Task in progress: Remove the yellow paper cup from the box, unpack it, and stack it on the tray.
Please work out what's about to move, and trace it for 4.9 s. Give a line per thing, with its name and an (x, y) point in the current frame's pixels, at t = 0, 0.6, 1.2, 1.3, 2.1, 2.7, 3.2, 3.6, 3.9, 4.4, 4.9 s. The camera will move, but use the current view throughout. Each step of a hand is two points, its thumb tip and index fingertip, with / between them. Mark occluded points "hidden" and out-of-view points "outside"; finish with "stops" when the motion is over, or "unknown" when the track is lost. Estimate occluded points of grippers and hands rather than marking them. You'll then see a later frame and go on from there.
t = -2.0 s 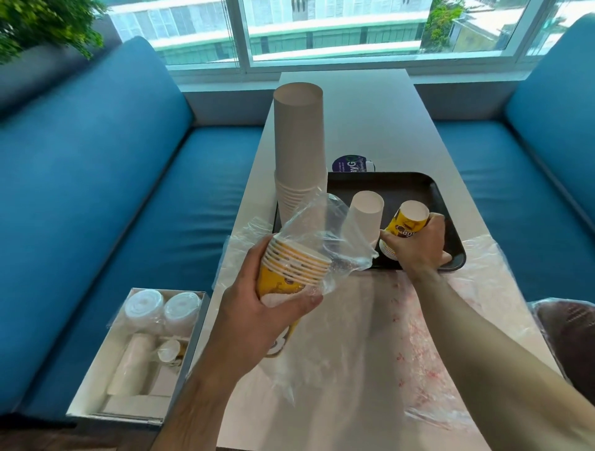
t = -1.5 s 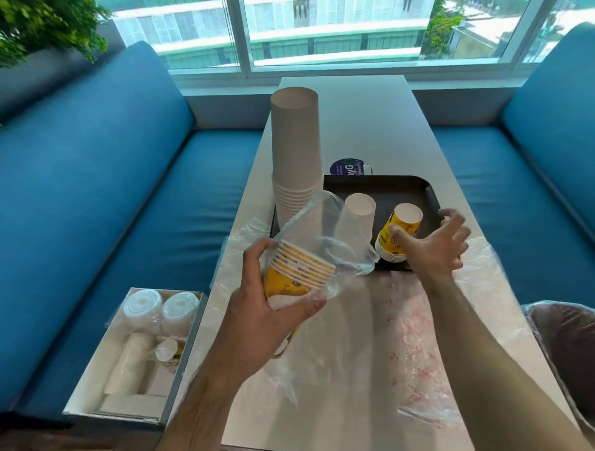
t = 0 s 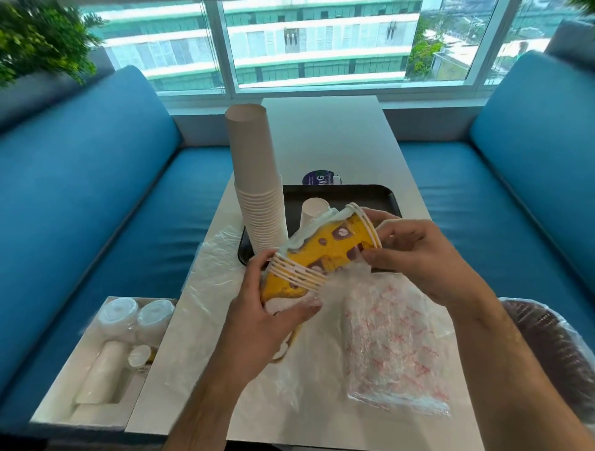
yellow paper cups: (333, 240) (321, 230) (344, 226) (363, 215) (364, 202) (356, 228) (350, 240) stops
yellow paper cups: (298, 269) (278, 252) (293, 252) (291, 247) (275, 239) (270, 241) (295, 248) (300, 250) (300, 255) (302, 262) (312, 242)
yellow paper cup: (283, 307) (271, 296) (284, 295) (282, 291) (267, 283) (261, 285) (282, 283) (288, 284) (288, 288) (286, 306) (279, 307)
clear plastic bag: (307, 274) (294, 256) (306, 256) (306, 250) (288, 245) (284, 246) (305, 252) (311, 258) (311, 262) (311, 270) (302, 270)
left hand: (321, 294)/(279, 240) (302, 283)/(259, 237) (315, 284)/(272, 232) (314, 281)/(270, 231) (296, 272)/(257, 228) (290, 275)/(250, 233) (317, 284)/(277, 232) (326, 290)/(286, 232) (325, 293)/(287, 238) (321, 301)/(283, 243) (321, 294)/(279, 236)
right hand: (354, 265)/(359, 253) (346, 258)/(349, 201) (367, 241)/(377, 198) (376, 238)/(384, 193) (345, 223)/(370, 199) (337, 246)/(365, 225) (329, 212)/(323, 211) (319, 265)/(309, 260) (320, 263)/(308, 258) (325, 268)/(314, 263) (331, 253)/(327, 246)

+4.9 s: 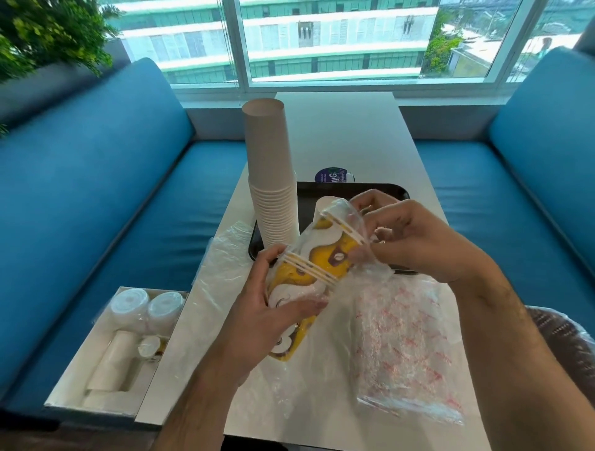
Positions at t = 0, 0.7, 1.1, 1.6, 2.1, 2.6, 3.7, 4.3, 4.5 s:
yellow paper cups: (330, 244) (380, 193) (379, 201) (373, 205) (367, 206) (366, 223) (358, 215) stops
yellow paper cups: (307, 268) (275, 247) (272, 246) (266, 241) (270, 236) (276, 237) (297, 254) (295, 263) (302, 258)
yellow paper cup: (293, 309) (271, 287) (266, 285) (261, 277) (263, 273) (268, 273) (291, 282) (287, 292) (284, 296)
clear plastic bag: (318, 272) (290, 258) (286, 253) (279, 248) (282, 243) (287, 242) (311, 259) (306, 270) (301, 270)
left hand: (338, 298)/(294, 235) (299, 288)/(257, 231) (291, 279)/(253, 230) (286, 274)/(250, 225) (287, 265)/(252, 221) (293, 270)/(260, 224) (326, 298)/(289, 244) (316, 304)/(280, 247) (314, 306)/(275, 249)
right hand: (348, 255)/(343, 247) (366, 225)/(393, 186) (356, 215)/(392, 193) (354, 205)/(381, 198) (359, 212)/(378, 194) (351, 227)/(377, 207) (312, 261)/(301, 259) (299, 263)/(300, 271) (307, 257)/(304, 263)

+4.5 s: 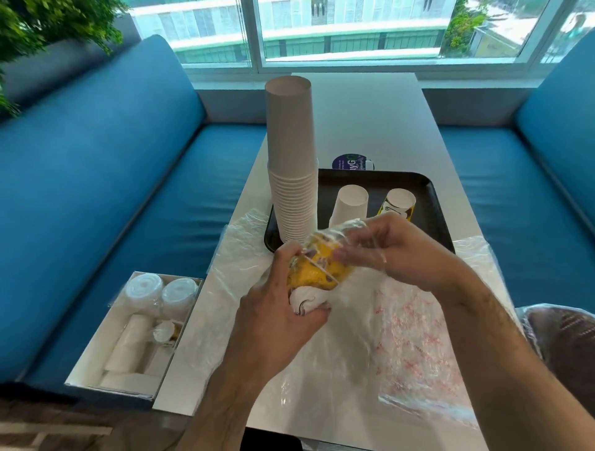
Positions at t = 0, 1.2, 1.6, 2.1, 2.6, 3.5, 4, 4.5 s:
yellow paper cups: (331, 253) (346, 234) (352, 250) (414, 178) (394, 202) (400, 197) stops
yellow paper cup: (309, 292) (293, 278) (297, 277) (283, 284) (282, 283) (305, 279) (320, 264) (340, 248)
clear plastic bag: (327, 265) (316, 257) (309, 265) (305, 254) (303, 252) (327, 254) (331, 260) (324, 268)
left hand: (340, 304)/(300, 242) (331, 287)/(288, 232) (335, 279)/(290, 227) (317, 284)/(270, 228) (313, 283)/(268, 229) (340, 288)/(308, 252) (338, 299)/(317, 271) (338, 296)/(315, 259)
right hand: (335, 251)/(331, 258) (371, 255)/(369, 204) (343, 283)/(339, 239) (392, 201)/(422, 169) (381, 221)/(404, 189) (363, 227)/(347, 226) (352, 252)/(342, 247) (360, 255)/(361, 222)

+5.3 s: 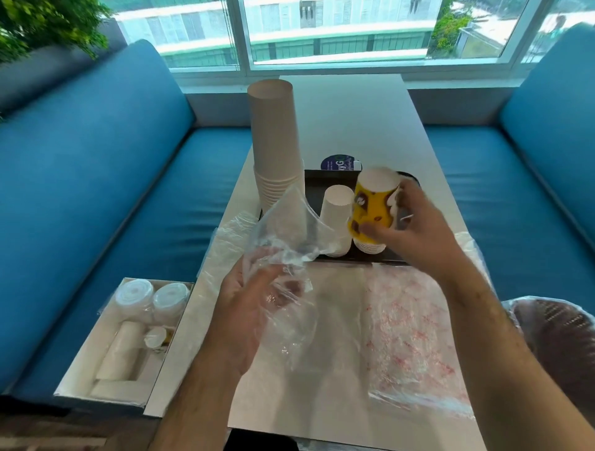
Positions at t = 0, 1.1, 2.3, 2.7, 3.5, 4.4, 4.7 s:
clear plastic bag: (286, 265) (263, 249) (312, 265) (327, 265) (322, 271) (338, 252) (347, 250)
left hand: (284, 265)/(284, 248) (259, 236)/(281, 239) (266, 264)/(268, 254) (258, 264)/(261, 259) (268, 332)/(266, 227) (269, 321)/(276, 238) (280, 306)/(271, 274)
right hand: (357, 227)/(378, 183) (377, 213)/(413, 193) (362, 277)/(352, 232) (379, 284)/(393, 206) (409, 294)/(403, 209) (413, 281)/(401, 204) (416, 285)/(409, 195)

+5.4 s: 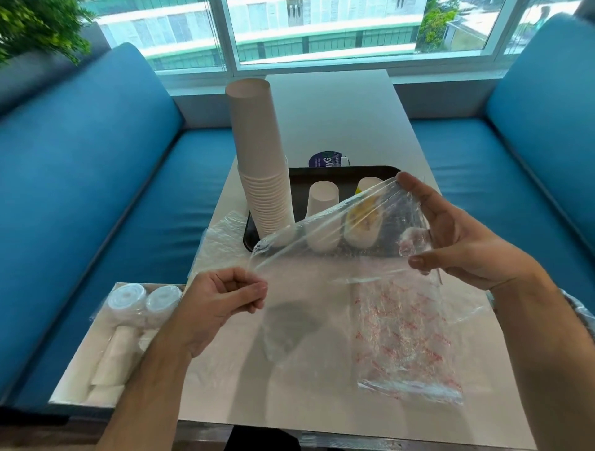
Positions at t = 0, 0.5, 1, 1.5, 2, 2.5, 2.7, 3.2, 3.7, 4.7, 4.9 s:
clear plastic bag: (344, 240) (352, 245) (343, 247) (342, 258) (320, 255) (379, 262) (397, 300) (392, 321) stops
left hand: (267, 294)/(266, 285) (261, 261)/(268, 264) (276, 293)/(277, 227) (274, 304)/(270, 207) (279, 277)/(314, 198) (342, 255)/(309, 200) (358, 283)/(367, 252) (365, 315)/(373, 278) (364, 316)/(378, 281) (377, 318)/(421, 296) (374, 318)/(426, 293)
right hand: (415, 266)/(401, 178) (420, 266)/(394, 174) (424, 282)/(401, 186) (426, 299)/(409, 202) (352, 268)/(341, 258) (405, 255)/(394, 248) (411, 285)/(411, 280) (403, 319)/(407, 287) (384, 340)/(387, 305) (387, 337)/(387, 309) (372, 347)/(374, 317)

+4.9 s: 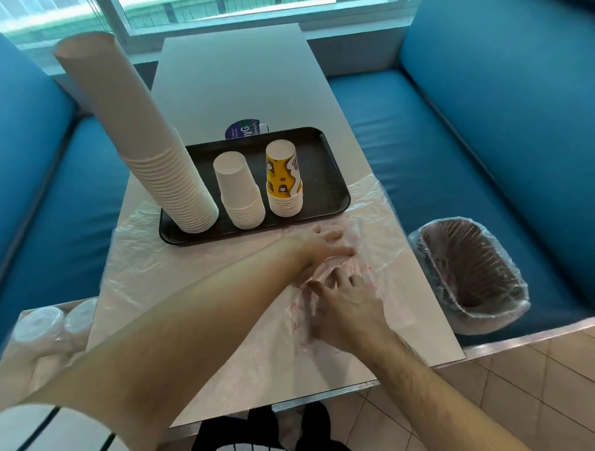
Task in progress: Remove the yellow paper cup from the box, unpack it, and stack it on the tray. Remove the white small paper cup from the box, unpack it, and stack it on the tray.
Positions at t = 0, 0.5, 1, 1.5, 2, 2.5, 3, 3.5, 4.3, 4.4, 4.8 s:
wrapped stack of white paper cups: (46, 374) (46, 374) (46, 374) (46, 374) (46, 374) (46, 380) (35, 376) outside (97, 287) (123, 279) (182, 269)
left hand: (307, 283)/(352, 248) (304, 284)/(351, 242) (242, 297)/(245, 268) (58, 376)/(59, 366) (1, 415)/(3, 408) (67, 394)/(25, 395) (56, 384)/(53, 386) outside (115, 331)/(56, 250) (133, 314)/(94, 234) (202, 295)/(154, 216)
right hand: (305, 312)/(305, 282) (319, 340)/(309, 286) (261, 321)/(257, 280) (93, 364)/(78, 349) (12, 425)/(39, 416) (19, 424)/(42, 424) (27, 424)/(49, 419) outside (125, 270)/(123, 274) (131, 264)/(137, 268) (176, 234)/(171, 217)

